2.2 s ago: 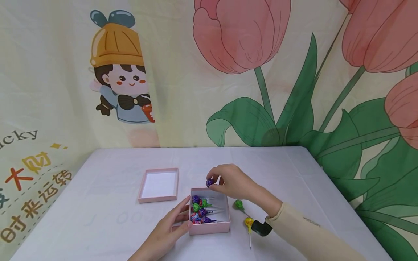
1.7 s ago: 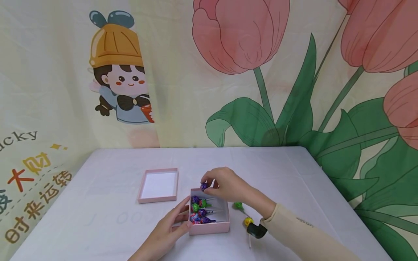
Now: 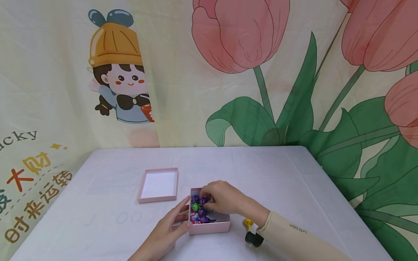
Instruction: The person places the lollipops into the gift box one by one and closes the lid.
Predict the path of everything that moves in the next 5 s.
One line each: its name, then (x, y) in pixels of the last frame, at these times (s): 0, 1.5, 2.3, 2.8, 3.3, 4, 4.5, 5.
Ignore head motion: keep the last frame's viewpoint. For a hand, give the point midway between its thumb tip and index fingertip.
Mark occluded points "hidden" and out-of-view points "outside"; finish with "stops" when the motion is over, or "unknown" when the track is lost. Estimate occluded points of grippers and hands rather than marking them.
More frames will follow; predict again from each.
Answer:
green lollipop: (239, 206) (239, 206) (239, 206) (238, 204) (238, 203) (237, 197) (227, 191) (215, 189)
right hand: (191, 201) (204, 190) (226, 197) (225, 202) (223, 203) (223, 197) (214, 192) (202, 190)

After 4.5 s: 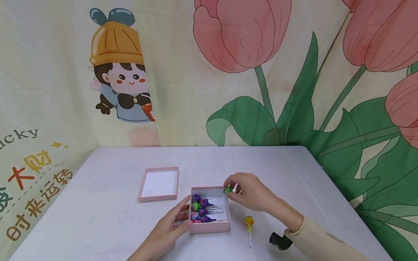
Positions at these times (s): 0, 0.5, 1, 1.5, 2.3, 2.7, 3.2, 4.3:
green lollipop: (228, 191) (215, 188) (207, 194) (207, 199) (207, 204) (206, 208) stops
right hand: (214, 191) (202, 190) (194, 195) (194, 198) (193, 204) (192, 207) (193, 209) (198, 202)

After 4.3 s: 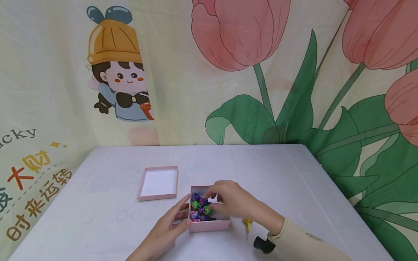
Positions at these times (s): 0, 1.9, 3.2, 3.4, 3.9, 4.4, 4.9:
yellow lollipop: (248, 223) (249, 221) (233, 199) (225, 197) (212, 196) (209, 205) (209, 211)
right hand: (197, 201) (234, 219) (220, 200) (213, 197) (200, 196) (197, 204) (197, 211)

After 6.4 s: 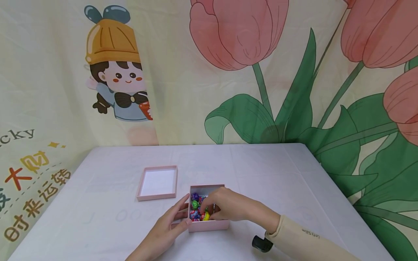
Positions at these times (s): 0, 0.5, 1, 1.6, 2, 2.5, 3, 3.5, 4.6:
pink gift box lid: (157, 183) (157, 183) (157, 183) (157, 183) (157, 183) (157, 183) (158, 183) (159, 183) (179, 166)
left hand: (181, 203) (181, 203) (178, 202) (149, 177) (137, 167) (133, 172) (135, 177) (135, 180) (155, 165)
right hand: (195, 215) (196, 213) (198, 202) (185, 177) (174, 171) (170, 173) (166, 175) (167, 180) (185, 162)

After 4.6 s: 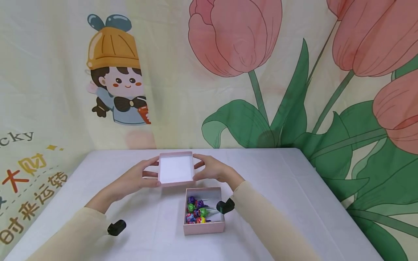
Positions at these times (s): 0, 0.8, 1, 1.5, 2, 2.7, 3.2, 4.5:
pink gift box lid: (176, 169) (201, 165) (202, 165) (203, 166) (204, 166) (204, 162) stops
left hand: (152, 168) (176, 165) (176, 164) (176, 161) stops
right hand: (182, 166) (207, 163) (208, 163) (209, 158) stops

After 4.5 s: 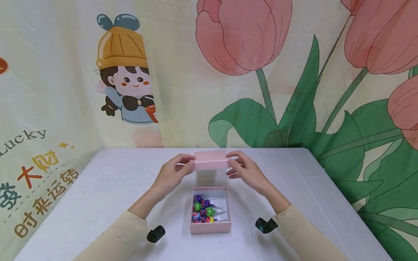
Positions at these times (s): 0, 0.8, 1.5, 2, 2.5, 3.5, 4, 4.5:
pink gift box lid: (211, 159) (210, 160) (212, 170) (212, 181) (211, 191) (211, 199) (211, 201) (211, 203)
left hand: (185, 160) (183, 162) (185, 172) (185, 182) (182, 192) (181, 198) (181, 200) (181, 202)
right hand: (217, 158) (217, 161) (219, 174) (221, 185) (219, 194) (218, 201) stops

